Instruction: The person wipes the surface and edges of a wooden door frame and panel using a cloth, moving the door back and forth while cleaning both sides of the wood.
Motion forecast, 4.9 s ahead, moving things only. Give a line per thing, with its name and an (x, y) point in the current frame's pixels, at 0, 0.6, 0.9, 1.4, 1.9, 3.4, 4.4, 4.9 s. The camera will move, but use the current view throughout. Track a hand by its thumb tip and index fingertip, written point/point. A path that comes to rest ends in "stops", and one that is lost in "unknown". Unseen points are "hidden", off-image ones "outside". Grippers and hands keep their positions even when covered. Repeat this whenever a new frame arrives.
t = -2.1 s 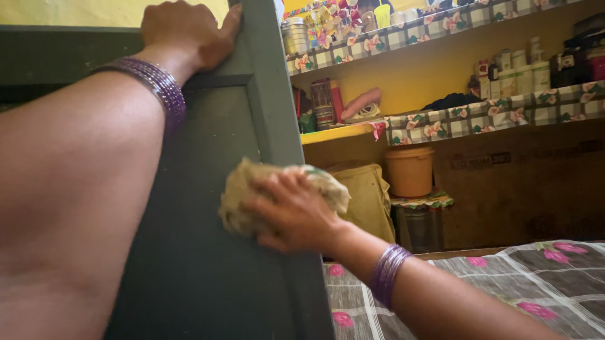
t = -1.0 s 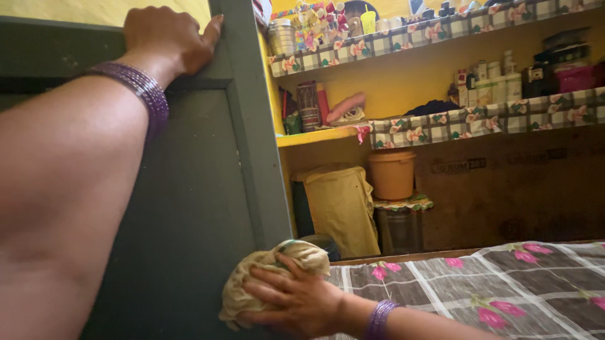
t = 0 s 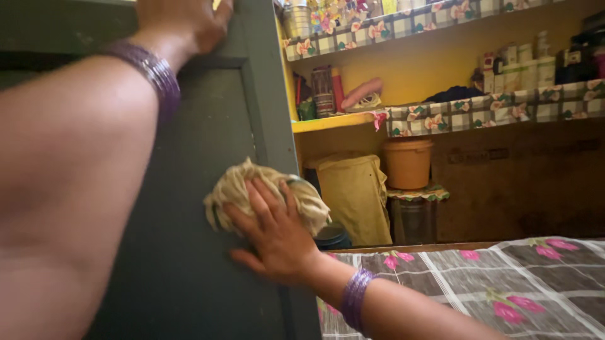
beige cleaning cloth: (267, 196) (267, 153) (271, 132) (265, 153) (264, 108) (254, 255) (250, 169) (244, 221)
dark green wooden door: (156, 184) (132, 190) (131, 184) (127, 182) (125, 178) (122, 184) (126, 176) (126, 187)
left hand: outside (224, 41)/(170, 37) (207, 19)/(164, 38) (200, 10)/(168, 26) (199, 9)/(173, 23) (194, 13)/(164, 21) (197, 12)/(167, 22) (189, 11)/(160, 24)
right hand: (235, 253)/(230, 206) (263, 180)/(227, 151) (239, 163)/(234, 116) (220, 192)/(217, 143) (230, 125)/(217, 86) (252, 296)/(224, 291) (216, 216)/(206, 174) (239, 262)/(216, 249)

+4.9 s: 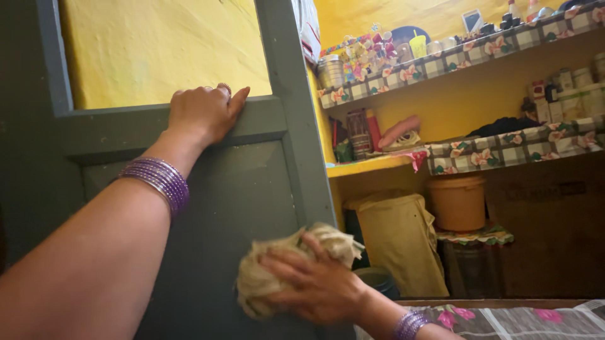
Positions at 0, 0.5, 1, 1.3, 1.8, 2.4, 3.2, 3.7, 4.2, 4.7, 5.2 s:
beige cleaning cloth: (293, 266) (293, 178) (293, 243) (293, 289) (278, 188) (286, 226) (278, 227) (286, 172) (284, 220) (280, 259) (283, 175)
left hand: (244, 91)/(222, 102) (243, 89)/(222, 101) (239, 89)/(219, 96) (236, 89)/(218, 96) (235, 93)/(216, 102) (238, 93)/(221, 100) (237, 96)/(222, 105) (240, 96)/(224, 103) (237, 94)/(222, 103) stops
right hand: (290, 307)/(268, 293) (252, 205)/(256, 162) (265, 293)/(254, 254) (280, 321)/(269, 313) (254, 223)/(238, 193) (257, 269)/(246, 231) (268, 263)/(249, 243) (258, 199)/(252, 162) (253, 270)/(245, 228) (265, 294)/(247, 288) (256, 209)/(243, 176)

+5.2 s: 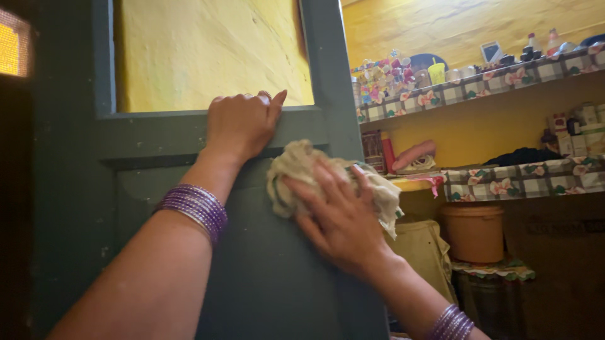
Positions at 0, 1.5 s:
right hand: (298, 220)/(288, 183) (288, 215)/(294, 172)

